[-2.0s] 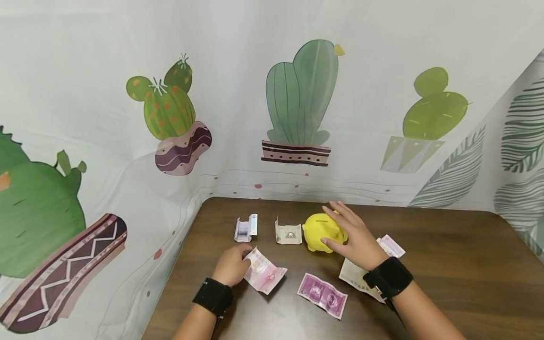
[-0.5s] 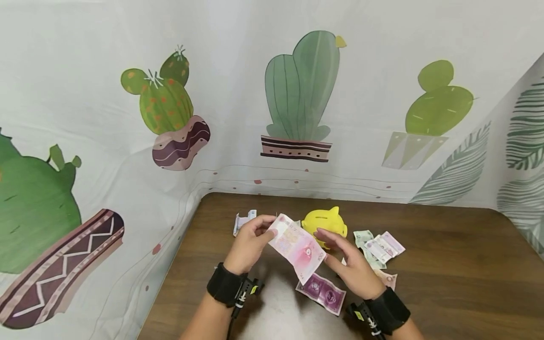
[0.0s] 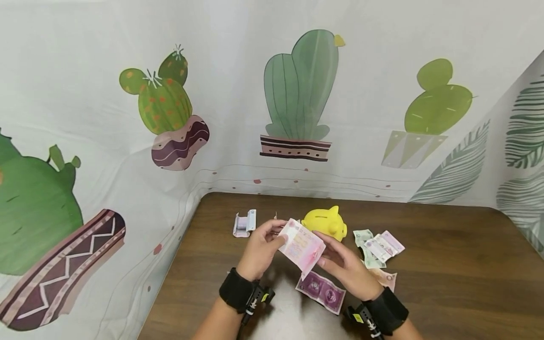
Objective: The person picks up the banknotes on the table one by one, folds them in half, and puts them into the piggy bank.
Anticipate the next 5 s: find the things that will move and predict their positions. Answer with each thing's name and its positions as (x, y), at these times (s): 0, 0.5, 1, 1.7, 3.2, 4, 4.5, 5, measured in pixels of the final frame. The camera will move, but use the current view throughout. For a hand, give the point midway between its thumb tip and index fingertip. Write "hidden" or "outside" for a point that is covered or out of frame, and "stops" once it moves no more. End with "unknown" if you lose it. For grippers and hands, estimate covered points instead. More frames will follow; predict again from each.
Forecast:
pink banknote: (302, 246) (307, 252) (308, 255) (310, 255) (313, 258) (308, 254) stops
left hand: (284, 231) (293, 240) (295, 245) (301, 246) (305, 255) (299, 250) (302, 252) (303, 252)
right hand: (313, 246) (308, 250) (308, 255) (310, 254) (311, 255) (314, 255) (311, 259) (309, 259)

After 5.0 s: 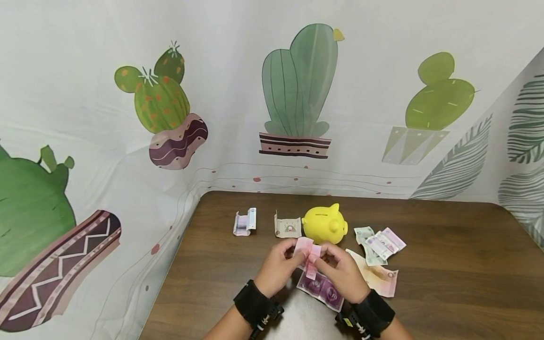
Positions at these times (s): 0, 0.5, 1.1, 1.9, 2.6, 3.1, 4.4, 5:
pink banknote: (309, 255) (310, 256) (309, 257) (306, 253) (306, 253) (306, 254) (318, 251) (321, 250)
right hand: (309, 258) (309, 257) (308, 253) (307, 252) (309, 253) (309, 255) (320, 246) (320, 246)

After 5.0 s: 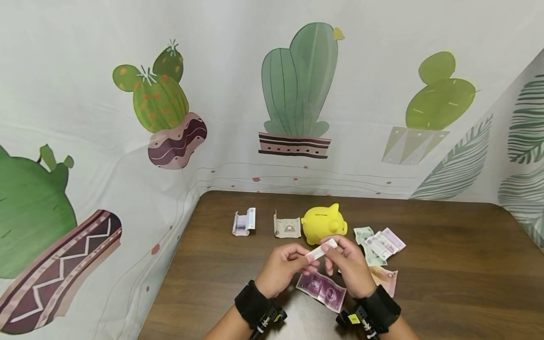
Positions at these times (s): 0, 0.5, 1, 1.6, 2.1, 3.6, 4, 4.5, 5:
pink banknote: (320, 250) (321, 249) (317, 252) (317, 255) (318, 254) (330, 214) (329, 214) (324, 213) hidden
left hand: (309, 258) (308, 252) (304, 250) (304, 252) (305, 251) (302, 250) stops
right hand: (319, 246) (319, 247) (314, 251) (310, 252) (308, 253) (325, 213) (323, 213) (320, 213) (318, 214)

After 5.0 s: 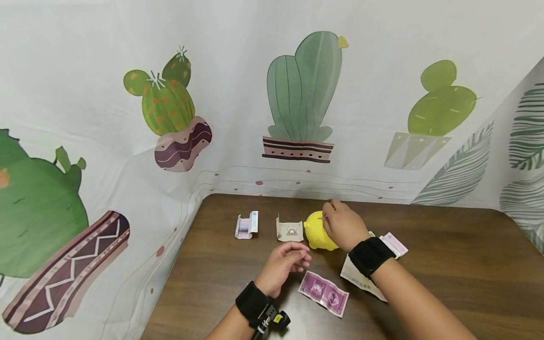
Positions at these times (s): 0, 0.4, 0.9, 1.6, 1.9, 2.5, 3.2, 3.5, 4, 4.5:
right hand: (321, 217) (317, 213) (313, 214) (304, 216) (303, 216) (312, 219) (315, 224) (315, 224) (318, 226) (317, 244)

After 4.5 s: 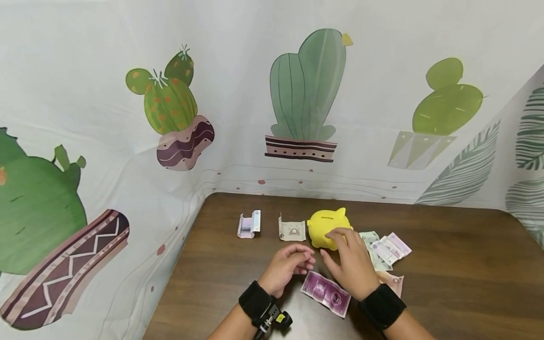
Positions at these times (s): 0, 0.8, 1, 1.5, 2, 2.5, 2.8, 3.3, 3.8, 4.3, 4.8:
purple banknote: (326, 294) (324, 293) (324, 293) (324, 296) (327, 296) (332, 292) (334, 282) (333, 269) (331, 260) (326, 255) (320, 253)
right hand: (320, 244) (320, 281) (320, 285) (320, 287) (322, 285) (327, 279) (331, 273) (333, 262) (333, 254) (330, 250) (330, 241)

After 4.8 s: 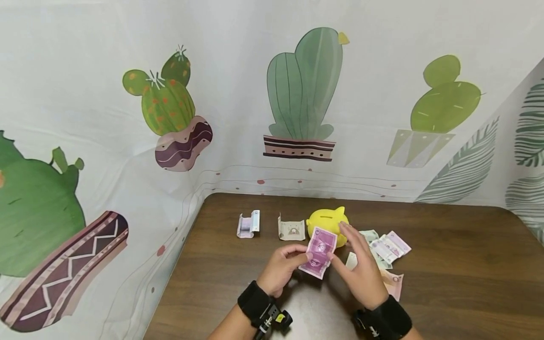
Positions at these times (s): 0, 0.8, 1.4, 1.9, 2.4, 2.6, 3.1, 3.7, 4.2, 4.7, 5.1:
right hand: (329, 241) (315, 257) (321, 255) (325, 252) (322, 255) (322, 255) (317, 255) stops

